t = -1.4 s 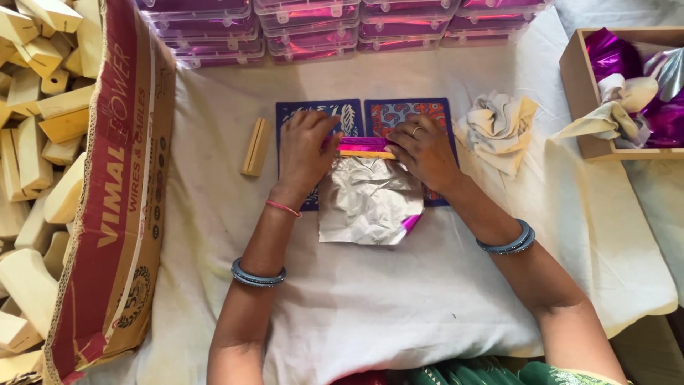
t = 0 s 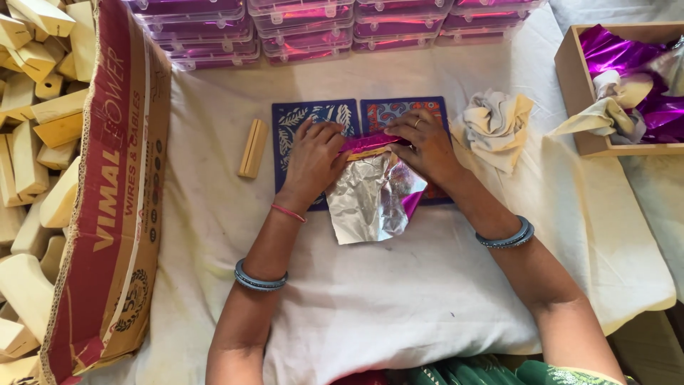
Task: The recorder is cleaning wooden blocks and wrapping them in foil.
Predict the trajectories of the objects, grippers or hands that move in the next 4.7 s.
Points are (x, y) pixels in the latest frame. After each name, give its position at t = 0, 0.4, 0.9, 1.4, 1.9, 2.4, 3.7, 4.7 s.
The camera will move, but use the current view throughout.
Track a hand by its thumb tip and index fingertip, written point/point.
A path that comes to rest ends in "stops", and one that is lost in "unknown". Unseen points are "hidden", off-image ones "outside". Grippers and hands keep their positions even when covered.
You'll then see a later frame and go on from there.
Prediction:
magenta and silver foil sheet: (372, 188) (374, 162) (382, 174) (382, 171) (381, 167) (378, 170) (367, 165) (371, 168)
left hand: (347, 153)/(343, 142) (353, 153)/(347, 147) (356, 154)/(352, 145) (351, 150)/(356, 125) (349, 145)/(360, 128) (352, 156)/(351, 134) (399, 214)/(404, 172) (387, 207)/(393, 196)

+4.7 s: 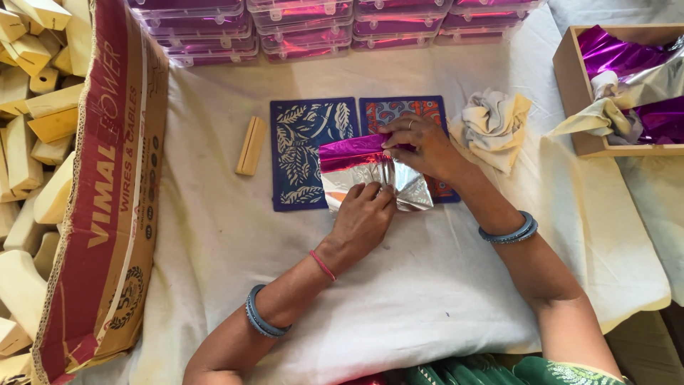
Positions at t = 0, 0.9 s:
left hand: (384, 210)/(390, 199) (399, 216)/(397, 193)
right hand: (390, 156)/(388, 146) (392, 143)/(386, 127)

